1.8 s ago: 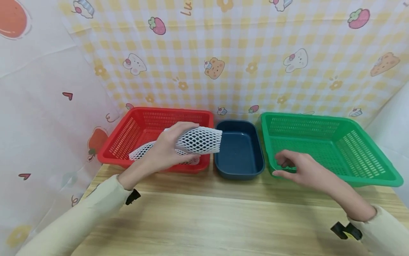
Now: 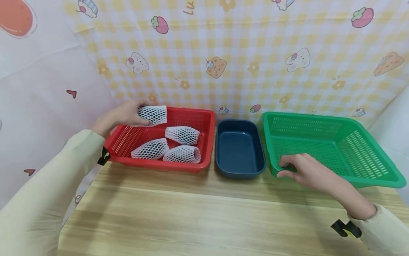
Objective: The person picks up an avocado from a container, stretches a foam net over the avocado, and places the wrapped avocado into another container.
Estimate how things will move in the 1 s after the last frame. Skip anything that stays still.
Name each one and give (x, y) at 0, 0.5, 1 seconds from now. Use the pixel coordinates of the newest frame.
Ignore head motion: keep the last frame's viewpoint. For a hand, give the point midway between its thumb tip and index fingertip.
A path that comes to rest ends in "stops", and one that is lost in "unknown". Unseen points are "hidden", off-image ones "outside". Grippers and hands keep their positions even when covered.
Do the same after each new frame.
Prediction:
avocado in white foam net: (150, 115) (148, 135) (148, 135)

